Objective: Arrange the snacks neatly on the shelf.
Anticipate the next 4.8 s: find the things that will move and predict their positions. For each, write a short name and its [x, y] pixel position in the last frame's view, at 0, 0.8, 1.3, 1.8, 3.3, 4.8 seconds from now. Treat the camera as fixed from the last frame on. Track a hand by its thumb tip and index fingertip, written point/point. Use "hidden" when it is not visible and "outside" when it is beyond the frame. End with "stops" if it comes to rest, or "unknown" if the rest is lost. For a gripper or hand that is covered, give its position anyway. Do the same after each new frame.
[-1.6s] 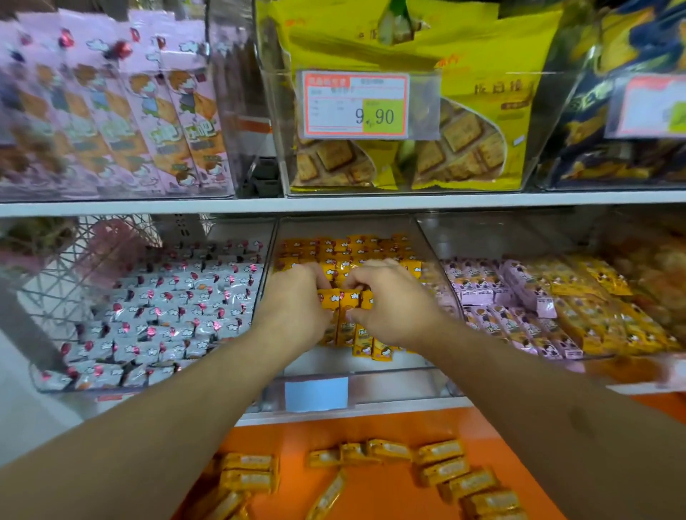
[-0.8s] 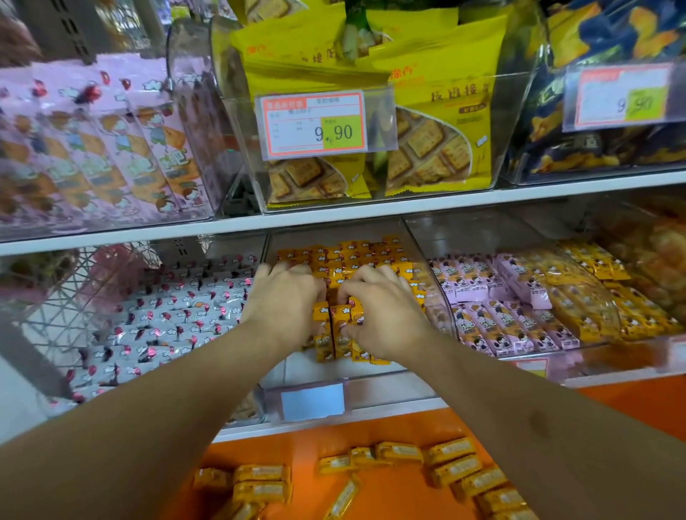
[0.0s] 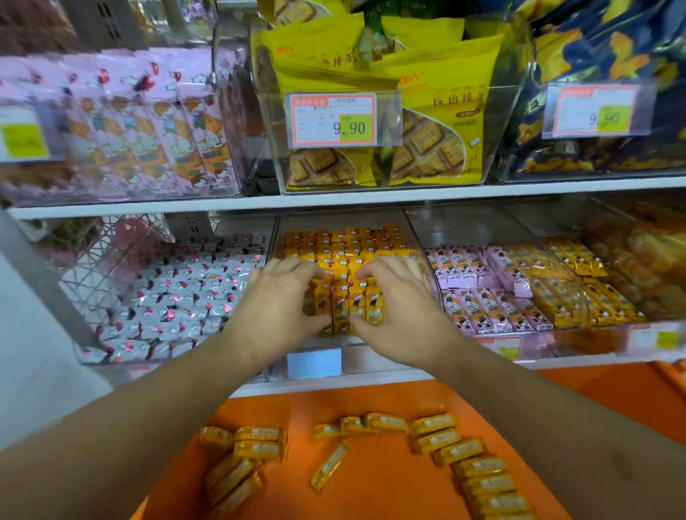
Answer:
yellow snack packet: [329, 465] [329, 465] [333, 472] [327, 470] [286, 394] [281, 289]
yellow snack packet: [386, 423] [386, 423] [379, 439] [370, 463] [338, 416] [316, 252]
left hand: [333, 319]/[325, 276] [320, 489]/[316, 466] [329, 484]/[327, 475] [324, 492]/[324, 471] [304, 426]/[305, 399] [292, 277]/[286, 262]
right hand: [350, 315]/[356, 279] [392, 471]/[393, 433] [396, 465]/[388, 433] [365, 467]/[370, 446] [340, 406]/[339, 366] [316, 251]/[312, 235]

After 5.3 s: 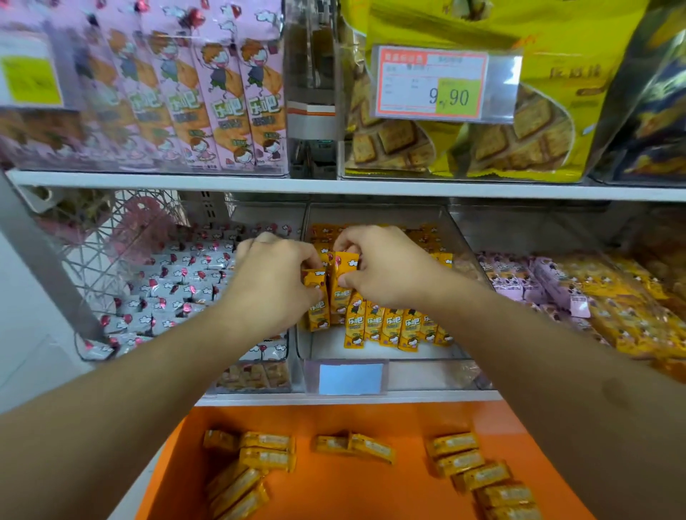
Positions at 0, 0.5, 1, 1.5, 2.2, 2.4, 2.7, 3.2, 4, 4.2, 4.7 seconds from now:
yellow snack packet: [343, 281] [338, 306] stops
left hand: [326, 289]/[321, 264] [310, 291]/[323, 276] [314, 294]/[323, 275] [311, 294]/[323, 274] [315, 302]/[299, 238] [313, 302]/[298, 240] [315, 302]/[298, 238] [314, 304]/[299, 240] [314, 306]/[299, 239] [314, 304]/[299, 240] [323, 301]/[297, 240]
right hand: [336, 276]/[332, 250] [336, 303]/[335, 273] [347, 319]/[352, 257] [349, 328]/[360, 260] [319, 329]/[323, 257] [316, 329]/[326, 254] [375, 338]/[371, 254] [383, 336]/[382, 259] [395, 331]/[394, 253] [374, 319]/[375, 265] [372, 309]/[378, 263]

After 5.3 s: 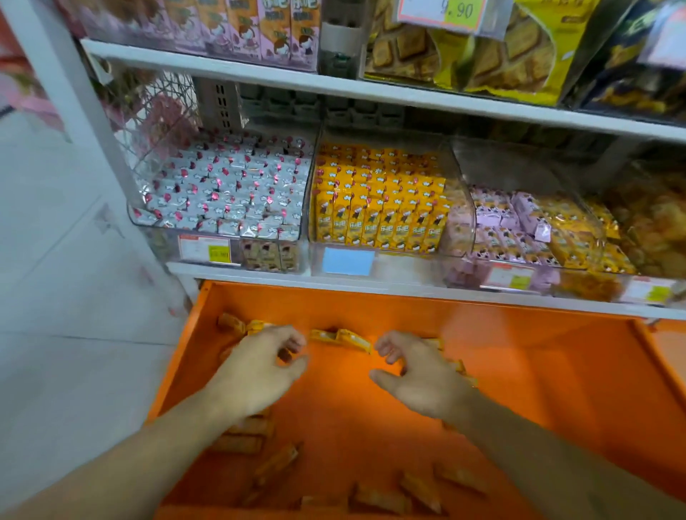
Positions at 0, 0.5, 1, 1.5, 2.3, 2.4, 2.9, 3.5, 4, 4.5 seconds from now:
yellow snack packet: [272, 330] [272, 330] [285, 349] [329, 344] [368, 313] [372, 311] [380, 311] [389, 308] [434, 242] [451, 195]
yellow snack packet: [354, 341] [349, 336] [346, 377] [365, 326] [367, 281] [372, 281] [379, 282] [398, 323] [439, 266] [457, 204]
left hand: [309, 359]/[306, 350] [270, 357]/[269, 327] [270, 369]/[279, 349] [318, 320]/[327, 325] [345, 263]/[333, 273] [348, 269]/[338, 267] [344, 275]/[346, 281] [374, 310]/[378, 280] [435, 257]/[420, 243] [458, 206]/[442, 185]
right hand: [371, 370]/[375, 351] [346, 363]/[353, 327] [350, 383]/[350, 374] [373, 340]/[365, 321] [388, 303]/[369, 285] [391, 299]/[372, 285] [396, 304]/[379, 274] [407, 308]/[398, 273] [423, 240]/[436, 232] [485, 224]/[488, 189]

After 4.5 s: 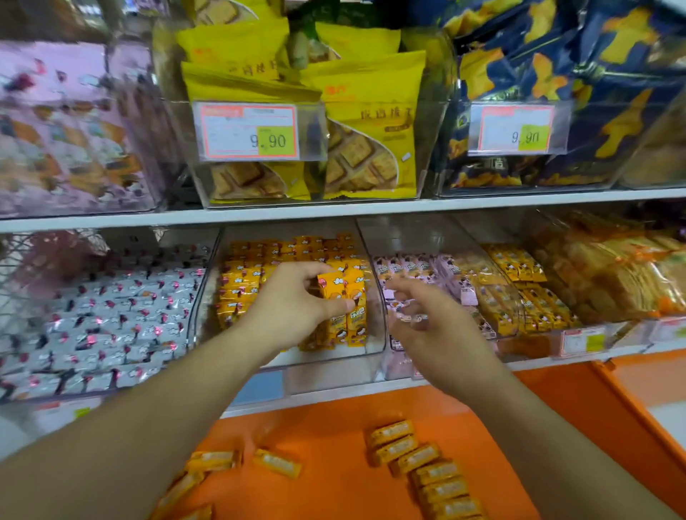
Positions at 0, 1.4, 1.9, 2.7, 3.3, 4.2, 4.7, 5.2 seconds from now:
yellow snack packet: [333, 306] [339, 329] [329, 327] [341, 322] [340, 323] [339, 324] stops
yellow snack packet: [355, 303] [360, 325] stops
yellow snack packet: hidden [215, 505] [215, 505] [215, 505] [215, 505] [215, 505] [190, 519] outside
left hand: [358, 303]/[342, 280] [361, 337]/[358, 296] [339, 342]/[337, 274] [364, 343]/[346, 264] [362, 340]/[347, 268] [345, 344]/[327, 262] outside/[266, 508] outside/[198, 506]
right hand: [391, 317]/[385, 278] [392, 333]/[377, 295] [390, 335]/[376, 295] [393, 337]/[376, 296] [391, 339]/[376, 299] [387, 340]/[376, 298] [375, 476]/[362, 475] [400, 511]/[406, 459]

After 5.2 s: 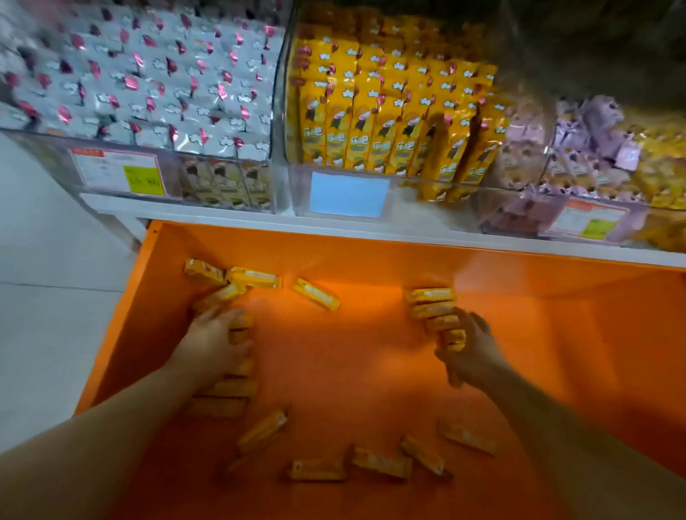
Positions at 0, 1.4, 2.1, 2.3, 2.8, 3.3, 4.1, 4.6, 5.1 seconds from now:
yellow snack packet: [230, 322] [397, 344] [412, 272] [404, 293] [433, 297] [438, 66] [429, 135] [433, 135] [441, 133]
yellow snack packet: [446, 323] [458, 298] [435, 277] [439, 294] [466, 268] [458, 84] [444, 145] [447, 144] [456, 141]
left hand: [252, 341]/[245, 311] [405, 374]/[385, 266] [386, 302]/[403, 245] [393, 332]/[393, 238] [449, 296]/[449, 235] [470, 85]/[442, 50] [447, 149]/[440, 92] [450, 147]/[437, 93] [446, 153]/[464, 59]
right hand: [437, 357]/[450, 319] [461, 334]/[414, 280] [442, 232]/[437, 189] [442, 229]/[426, 198] [435, 234]/[464, 192] [567, 99]/[573, 69] [528, 166]/[543, 101] [526, 165]/[542, 103] [531, 163]/[544, 101]

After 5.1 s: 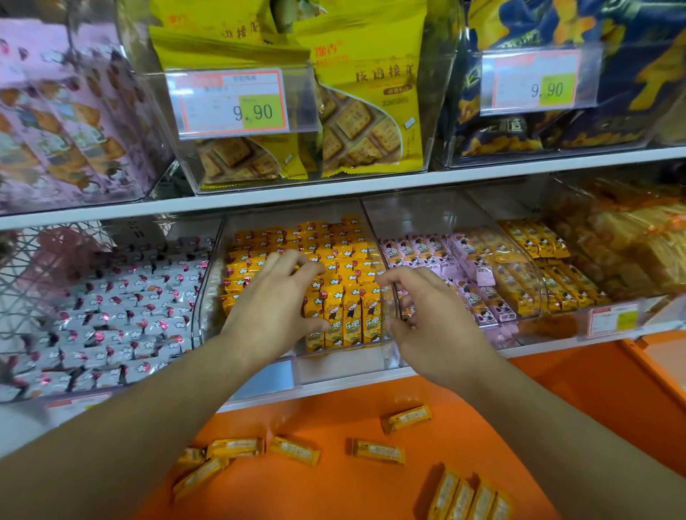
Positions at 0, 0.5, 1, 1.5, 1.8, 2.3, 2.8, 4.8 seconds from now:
yellow snack packet: [314, 321] [314, 320] hidden hidden hidden hidden [316, 322] [324, 309]
left hand: [334, 322]/[326, 261] [341, 324]/[327, 254] [362, 323]/[348, 246] [369, 331]/[351, 246] [375, 327]/[355, 249] [372, 324]/[346, 244] [330, 343]/[322, 261] unknown
right hand: [391, 318]/[379, 280] [391, 321]/[378, 283] [390, 321]/[379, 284] [389, 321]/[379, 285] [392, 320]/[379, 285] [392, 321]/[379, 285] [393, 319]/[379, 286] [384, 509]/[379, 470]

